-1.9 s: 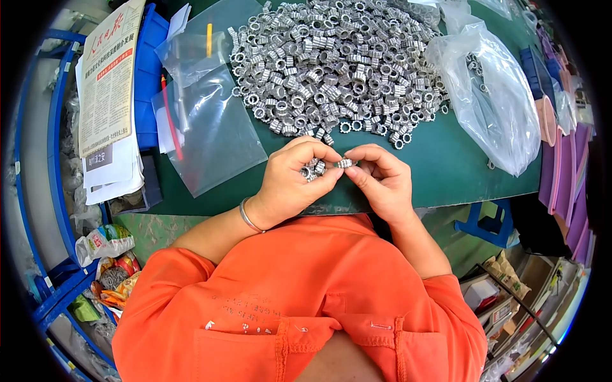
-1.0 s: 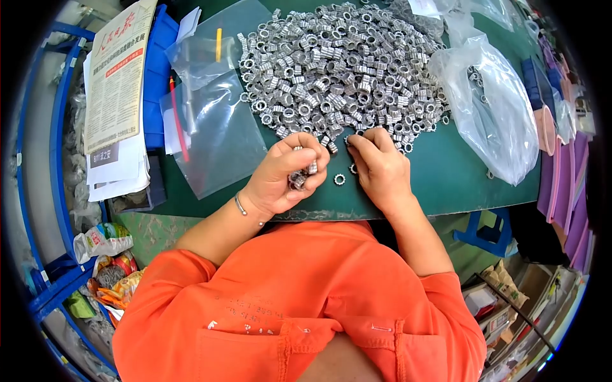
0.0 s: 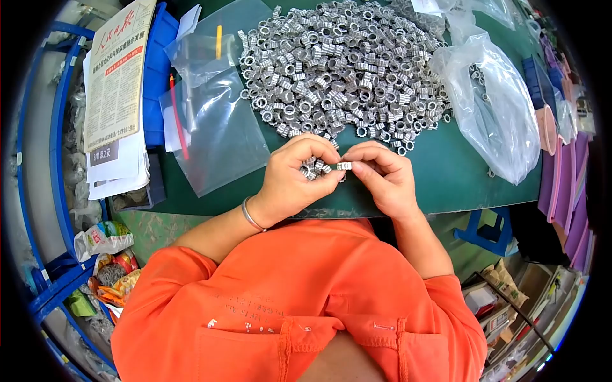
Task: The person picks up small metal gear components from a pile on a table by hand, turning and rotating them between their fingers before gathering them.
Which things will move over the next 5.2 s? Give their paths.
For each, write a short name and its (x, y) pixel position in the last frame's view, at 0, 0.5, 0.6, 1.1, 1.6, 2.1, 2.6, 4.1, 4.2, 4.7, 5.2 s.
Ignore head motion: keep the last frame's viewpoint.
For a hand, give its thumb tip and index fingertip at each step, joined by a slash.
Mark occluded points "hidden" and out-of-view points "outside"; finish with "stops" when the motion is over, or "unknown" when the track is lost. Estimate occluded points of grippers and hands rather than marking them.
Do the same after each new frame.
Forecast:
handful of small metal gears: (315, 168) (288, 156) (301, 155) (312, 166) (315, 170) (398, 147) (468, 129) hidden hidden hidden hidden
small metal gear: hidden (339, 149) (344, 155) (341, 160) (345, 163) hidden hidden hidden hidden hidden hidden
small metal gear: hidden hidden hidden hidden hidden hidden hidden (367, 135) (365, 142) (358, 155) (361, 157)
left hand: (335, 169)/(330, 161) (310, 146)/(310, 140) (326, 160)/(326, 148) (333, 166)/(334, 154) (335, 169)/(339, 158) (387, 183)/(383, 170) (360, 138)/(366, 131) (332, 154)/(336, 143) (335, 153)/(342, 140) (350, 162)/(353, 148) (350, 166)/(357, 156)
right hand: (353, 168)/(348, 159) (340, 158)/(344, 147) (341, 161)/(345, 147) (347, 166)/(347, 149) (347, 170)/(369, 143) (364, 135)/(342, 128) (482, 117)/(473, 107) (367, 144)/(375, 130) (366, 150)/(380, 130) (359, 163)/(378, 133) (363, 163)/(371, 155)

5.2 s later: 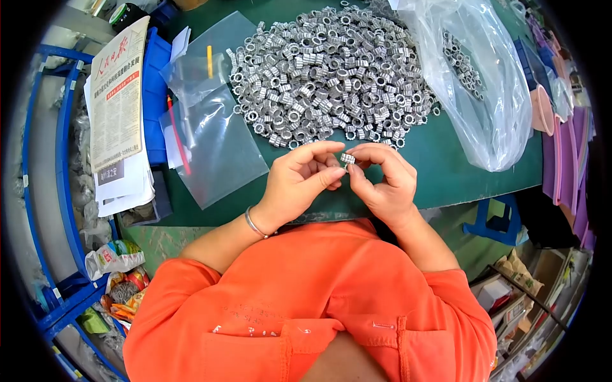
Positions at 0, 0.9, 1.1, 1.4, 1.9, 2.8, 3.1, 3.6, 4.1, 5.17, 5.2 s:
handful of small metal gears: hidden hidden hidden hidden hidden (315, 171) (313, 173) (311, 177) (313, 177) (281, 162) (281, 163)
small metal gear: (348, 159) (339, 165) (338, 165) (341, 168) (323, 161) hidden hidden hidden hidden hidden hidden
small metal gear: hidden hidden hidden hidden (345, 168) (340, 169) (332, 170) hidden hidden hidden hidden
small metal gear: hidden hidden hidden hidden hidden hidden (348, 167) (350, 174) (344, 177) (308, 155) (308, 155)
left hand: (338, 168)/(344, 157) (334, 171)/(339, 162) (332, 171)/(338, 162) (337, 174)/(342, 161) (320, 159)/(325, 153) (333, 171)/(334, 162) (328, 170)/(332, 164) (337, 186)/(336, 170) (338, 182)/(338, 171) (302, 161)/(302, 151) (302, 161)/(301, 151)
right hand: (352, 163)/(357, 155) (343, 175)/(360, 154) (344, 171)/(351, 158) (351, 171)/(352, 161) (344, 175)/(349, 165) (345, 178)/(348, 167) (361, 161)/(361, 156) (348, 180)/(356, 170) (344, 182)/(355, 167) (333, 167)/(334, 154) (332, 168)/(333, 155)

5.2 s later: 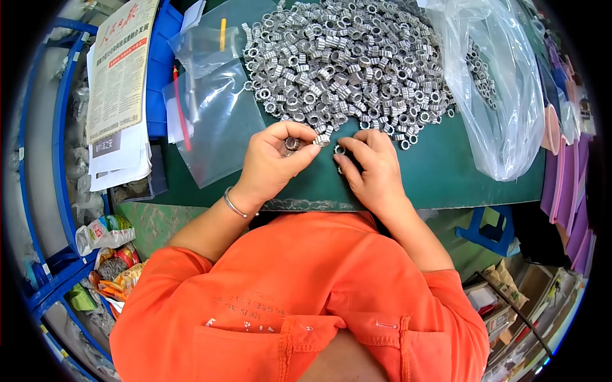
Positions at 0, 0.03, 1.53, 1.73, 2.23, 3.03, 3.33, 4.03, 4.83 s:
handful of small metal gears: (292, 145) (292, 146) (309, 165) (311, 167) (299, 167) (311, 166) (310, 165) (308, 170) (286, 173)
small metal gear: (339, 150) (340, 150) (350, 165) (348, 164) hidden hidden hidden hidden hidden
small metal gear: hidden hidden (348, 149) (348, 149) (350, 154) (350, 167) (352, 166) hidden hidden
small metal gear: hidden hidden hidden hidden hidden hidden hidden (347, 169) (326, 170)
left hand: (315, 146)/(315, 136) (315, 146)/(314, 135) (340, 173)/(340, 158) (341, 173)/(337, 164) (309, 145)/(312, 136) (341, 173)/(339, 163) (340, 171)/(340, 163) (335, 181)/(333, 167) (312, 174)/(310, 166)
right hand: (345, 156)/(347, 143) (344, 157)/(346, 143) (354, 163)/(340, 162) (352, 166)/(341, 165) (353, 159)/(353, 143) (353, 174)/(360, 153) (355, 174)/(373, 149) (349, 175)/(350, 163) (329, 179)/(331, 162)

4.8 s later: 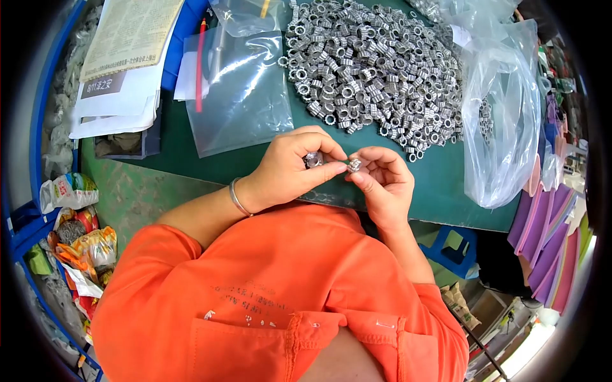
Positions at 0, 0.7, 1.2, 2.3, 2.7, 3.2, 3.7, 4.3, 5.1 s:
handful of small metal gears: (313, 159) (318, 160) (317, 163) (315, 158) (312, 146) (322, 145) (330, 149) (327, 148) (364, 158)
small metal gear: hidden hidden hidden hidden (343, 107) (355, 147) (355, 152) hidden hidden
left hand: (339, 166)/(339, 158) (343, 167)/(347, 158) (344, 168)/(348, 160) (337, 169)/(337, 157) (315, 130)/(321, 125) (343, 150)/(345, 142) (349, 159)/(352, 142) (326, 131)/(342, 132) (384, 161)/(381, 156)
right hand: (356, 175)/(361, 159) (353, 171)/(384, 138) (359, 170)/(376, 151) (349, 168)/(350, 156) (345, 118)/(348, 107) (351, 154)/(367, 136) (359, 161)/(363, 153) (378, 148)/(383, 142) (391, 145)/(367, 134)

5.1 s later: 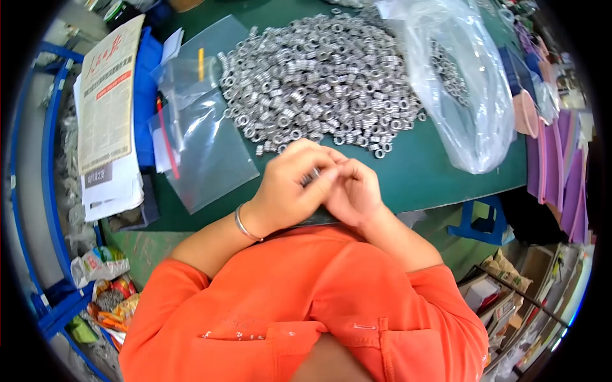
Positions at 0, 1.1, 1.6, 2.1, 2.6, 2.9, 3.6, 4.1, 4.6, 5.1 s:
handful of small metal gears: hidden hidden hidden hidden hidden hidden (357, 167) (352, 173) (347, 180) (342, 186)
small metal gear: hidden (310, 158) (326, 167) (336, 169) hidden hidden hidden hidden hidden hidden
small metal gear: hidden hidden hidden hidden hidden (315, 143) (331, 161) hidden hidden hidden
small metal gear: hidden hidden hidden hidden hidden hidden hidden (315, 152) (322, 167) (328, 167)
left hand: (330, 173)/(327, 169) outside outside outside outside outside (194, 337)/(274, 320) unknown
right hand: (341, 153)/(312, 152) (307, 170)/(316, 156) (326, 176)/(328, 162) (335, 179)/(337, 162) (333, 157)/(330, 149) (314, 148)/(316, 138) (330, 167)/(335, 157) (320, 153)/(324, 148) (326, 167)/(320, 151) (335, 162)/(325, 158)

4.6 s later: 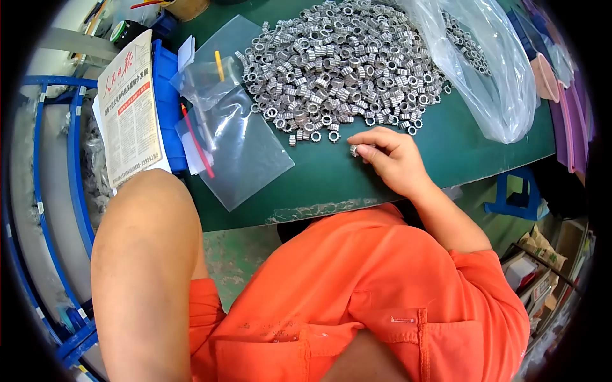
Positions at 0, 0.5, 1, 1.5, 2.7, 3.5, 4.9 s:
handful of small metal gears: (382, 159) (378, 166) hidden hidden (376, 165) (376, 147) hidden
small metal gear: hidden hidden hidden (354, 120) (362, 148) hidden hidden
small metal gear: hidden hidden hidden hidden (352, 134) (354, 144) (358, 152)
right hand: (359, 149)/(351, 134) (368, 143)/(357, 140) (357, 127)/(360, 123) (360, 126)/(362, 117) (368, 142)/(359, 139) (352, 151)/(352, 141) (361, 149)/(357, 143)

